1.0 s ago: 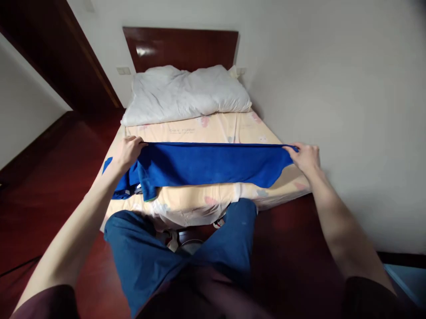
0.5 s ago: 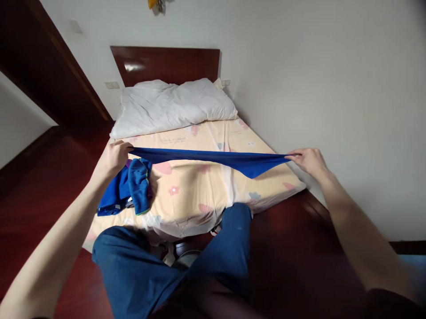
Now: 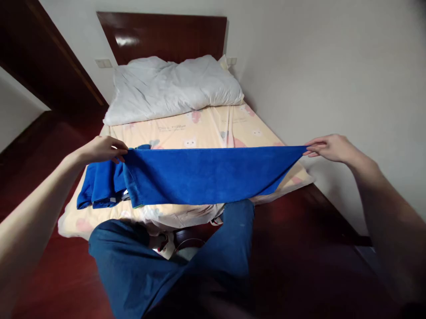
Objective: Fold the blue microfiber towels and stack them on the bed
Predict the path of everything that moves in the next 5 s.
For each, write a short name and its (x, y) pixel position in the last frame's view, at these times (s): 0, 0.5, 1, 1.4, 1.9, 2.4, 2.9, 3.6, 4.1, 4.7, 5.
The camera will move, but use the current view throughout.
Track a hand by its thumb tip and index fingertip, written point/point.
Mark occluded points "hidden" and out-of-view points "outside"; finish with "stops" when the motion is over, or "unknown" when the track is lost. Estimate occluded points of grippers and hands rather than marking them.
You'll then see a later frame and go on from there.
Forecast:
blue microfiber towel: (212, 175) (209, 132) (212, 161) (211, 172) stops
left hand: (129, 152)/(127, 154) (137, 119)/(138, 118) (160, 179)/(161, 179) (159, 197)/(161, 197) (192, 197)/(195, 194) (203, 198)/(204, 200) (202, 172)/(202, 164) (179, 159)/(172, 155) (201, 167)/(199, 160) (190, 183)/(186, 174) (175, 189)/(167, 179)
right hand: (305, 149)/(301, 148) (291, 117)/(286, 113) (268, 170)/(265, 169) (268, 185)/(265, 184) (236, 190)/(231, 188) (228, 192)/(228, 194) (207, 171)/(204, 163) (247, 158)/(250, 152) (213, 165)/(214, 157) (223, 179)/(223, 170) (257, 180)/(259, 172)

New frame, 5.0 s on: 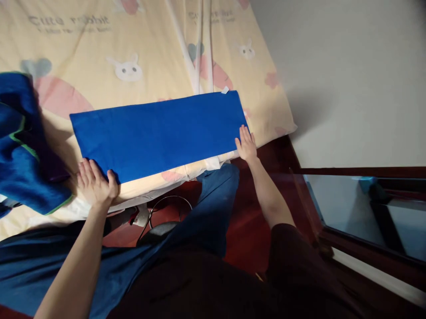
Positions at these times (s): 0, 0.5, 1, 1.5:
left hand: (112, 172)/(91, 159) (108, 177)/(84, 166) (127, 236)/(127, 220) (152, 236)/(156, 227)
right hand: (236, 139)/(239, 126) (243, 139)/(245, 128) (204, 170)/(200, 166) (184, 170)/(183, 170)

